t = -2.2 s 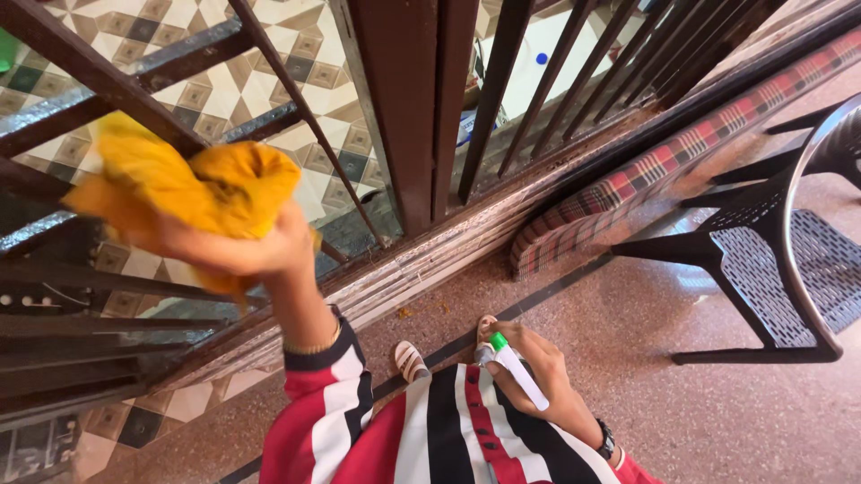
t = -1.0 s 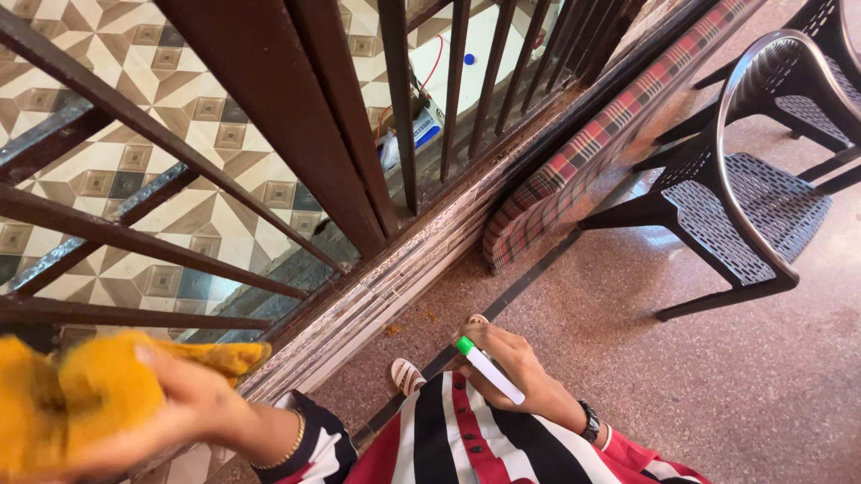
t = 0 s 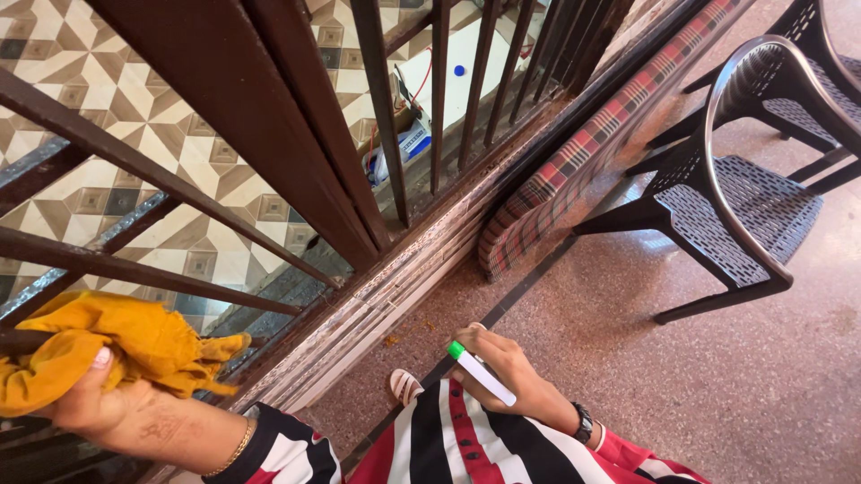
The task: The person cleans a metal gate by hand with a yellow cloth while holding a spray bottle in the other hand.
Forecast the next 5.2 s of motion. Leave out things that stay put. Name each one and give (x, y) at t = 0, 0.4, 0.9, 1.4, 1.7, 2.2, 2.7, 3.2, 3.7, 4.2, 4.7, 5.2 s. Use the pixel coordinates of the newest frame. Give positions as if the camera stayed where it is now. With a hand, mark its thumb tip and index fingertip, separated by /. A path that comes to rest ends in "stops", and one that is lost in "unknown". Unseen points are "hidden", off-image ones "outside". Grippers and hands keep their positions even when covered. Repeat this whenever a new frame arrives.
yellow cloth: (121, 343) (101, 339) (103, 338) (161, 337) (169, 337) (171, 341) (209, 350) (296, 366) (43, 378) (224, 263) (328, 321) (373, 307)
spray bottle with green nozzle: (479, 371) (486, 372) (489, 370) (485, 374) (491, 376) (489, 375) (481, 372) (477, 371) (481, 356) (464, 344) (462, 345) (452, 316)
left hand: (93, 360)/(36, 344) (115, 336)/outside (116, 330)/(36, 362) (173, 325)/(105, 344) (183, 326)/(131, 350) (191, 325)/(134, 360) (240, 348)/(158, 369) (319, 397)/(268, 375) (97, 355)/outside (252, 254)/(211, 287) (350, 332)/(316, 327) (394, 323)/(363, 314)
right hand: (456, 375)/(454, 345) (463, 372)/(460, 345) (466, 371)/(465, 344) (460, 376)/(456, 347) (467, 376)/(463, 347) (466, 376)/(464, 347) (457, 377)/(454, 347) (456, 376)/(447, 347) (460, 360)/(451, 332) (444, 348)/(438, 321) (446, 339)/(437, 322) (451, 322)/(447, 295)

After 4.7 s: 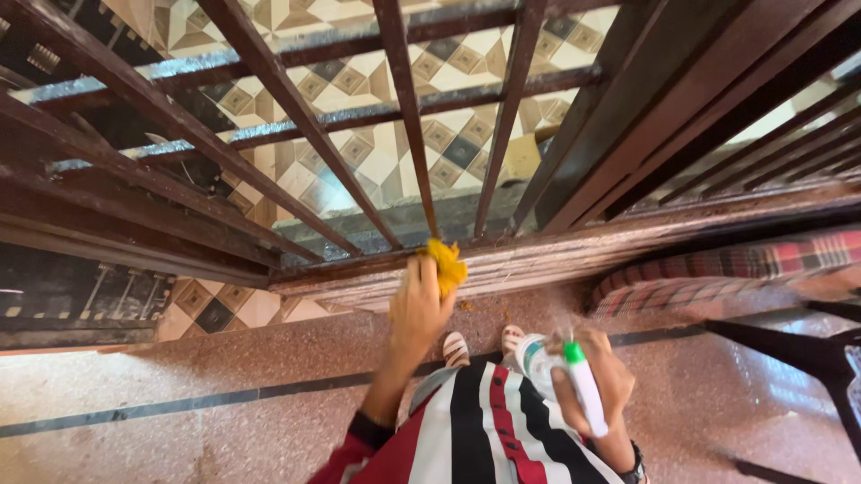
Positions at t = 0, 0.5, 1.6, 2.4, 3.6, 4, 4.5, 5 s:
yellow cloth: (445, 265) (494, 282) (588, 40) hidden (499, 175) (445, 63) (471, 211) outside
spray bottle with green nozzle: (572, 380) (605, 359) (640, 376) (613, 386) (621, 387) (618, 378) (609, 366) (600, 366)
left hand: (455, 287)/(434, 264) (502, 309)/(482, 282) (576, 30)/(606, 14) unknown
right hand: (557, 364)/(562, 344) (602, 363)/(610, 335) (622, 362)/(626, 328) (587, 380)/(595, 352) (597, 376)/(602, 348) (594, 369)/(595, 339) (585, 363)/(581, 333) (577, 363)/(571, 337)

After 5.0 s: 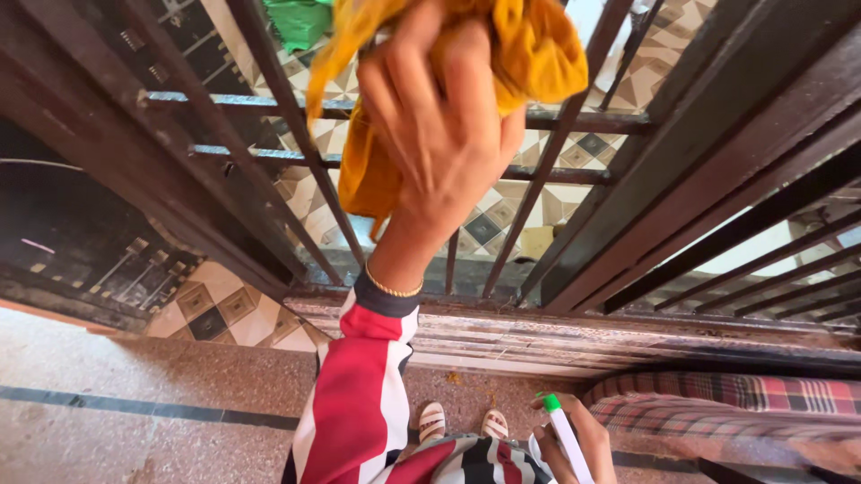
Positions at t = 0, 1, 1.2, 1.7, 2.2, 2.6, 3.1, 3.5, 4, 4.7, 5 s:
yellow cloth: (504, 54) (334, 233) (387, 165) (425, 231) (408, 256) (345, 181) (393, 275) (352, 201) (384, 204) (360, 360) (362, 332)
spray bottle with green nozzle: (562, 437) (551, 447) (553, 451) (545, 446) (540, 440) (521, 433) (495, 425) (505, 435) (541, 419) (499, 410) (490, 414)
left hand: (506, 72)/(471, 39) (357, 263)/(292, 255) (414, 183)/(356, 177) (448, 242)/(423, 234) (418, 255)/(390, 238) (375, 179)/(319, 169) (392, 264)/(365, 249) (380, 211)/(315, 194) (408, 204)/(375, 204) (335, 354)/(340, 342) (346, 333)/(340, 321)
right hand: (541, 430)/(540, 402) (527, 435)/(537, 406) (530, 438)/(535, 410) (522, 432)/(529, 405) (510, 427)/(518, 396) (498, 427)/(499, 391) (472, 424)/(471, 391) (480, 433)/(481, 399) (522, 402)/(529, 382) (481, 396)/(478, 382) (471, 397)/(467, 381)

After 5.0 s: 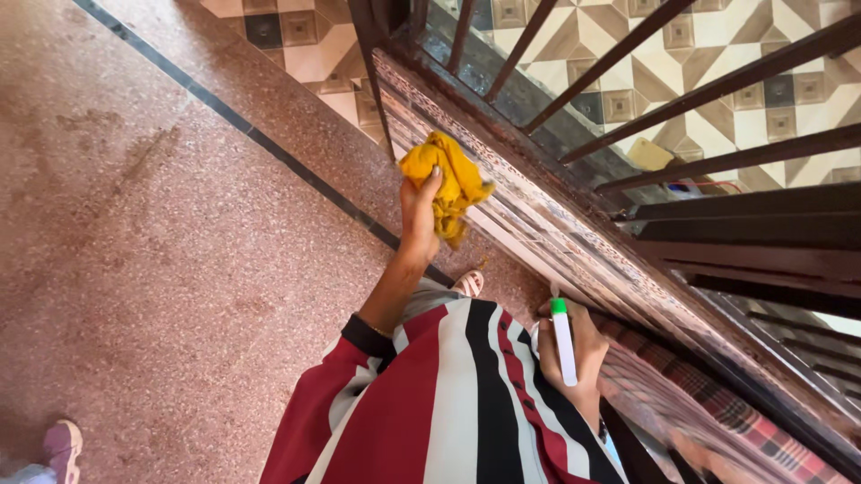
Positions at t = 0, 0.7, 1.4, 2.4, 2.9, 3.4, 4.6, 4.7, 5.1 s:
yellow cloth: (448, 177) (507, 111) (569, 142) (545, 191) (415, 112) (566, 210) (462, 76) (496, 41) (464, 79)
spray bottle with green nozzle: (560, 342) (584, 360) (582, 360) (589, 357) (585, 355) (567, 351) (578, 352) stops
left hand: (435, 170)/(429, 152) (532, 141)/(522, 110) (577, 172)/(574, 137) (532, 196)/(557, 192) (454, 111)/(458, 92) (557, 221)/(565, 192) (475, 85)/(454, 53) (506, 52)/(480, 15) (483, 120)/(468, 79)
right hand: (547, 315)/(554, 300) (569, 334)/(579, 315) (568, 334)/(580, 313) (577, 338)/(587, 317) (570, 334)/(577, 311) (551, 330)/(558, 307) (561, 333)/(566, 313) stops

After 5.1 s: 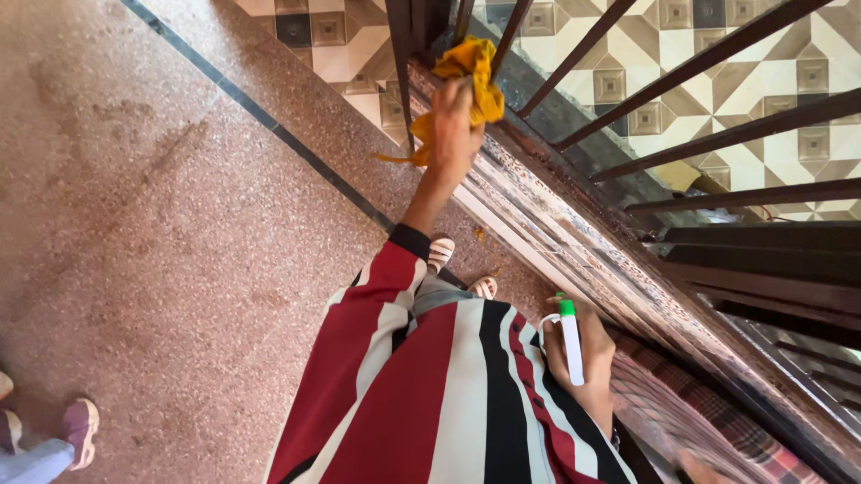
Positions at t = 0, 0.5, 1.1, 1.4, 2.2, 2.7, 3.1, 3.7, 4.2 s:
yellow cloth: (468, 81) (434, 45) (475, 19) outside (468, 38) (450, 60) outside (457, 40) (523, 39)
spray bottle with green nozzle: (568, 342) (566, 342) (566, 340) (572, 343) (605, 351) (584, 346) (577, 345) (569, 335) (572, 348)
left hand: (486, 121)/(472, 80) outside (490, 35)/(464, 4) outside unknown
right hand: (549, 323)/(557, 302) (549, 323)/(553, 310) (549, 328)/(558, 303) (554, 327)/(567, 300) (594, 327)/(611, 310) (568, 327)/(586, 306) (562, 327)/(579, 311) (553, 323)/(569, 301) (556, 329)/(575, 311)

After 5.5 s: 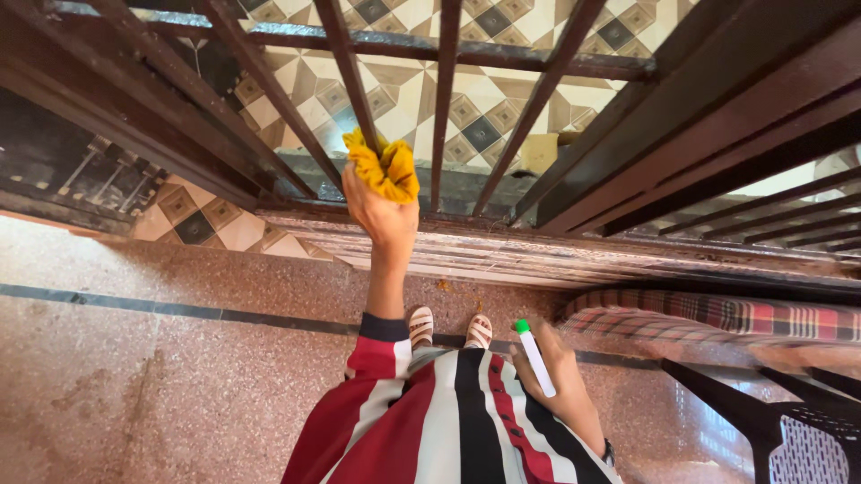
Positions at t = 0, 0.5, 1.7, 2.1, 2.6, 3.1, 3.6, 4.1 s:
yellow cloth: (383, 165) (385, 188) (439, 207) (397, 127) (446, 176) (446, 195) (474, 89) (445, 184)
left hand: (409, 163)/(371, 150) (407, 189)/(365, 170) (449, 207)/(422, 189) (493, 152)/(448, 133) (481, 184)/(454, 179) (467, 200)/(449, 195) (508, 96)/(472, 71) (476, 185)/(448, 164)

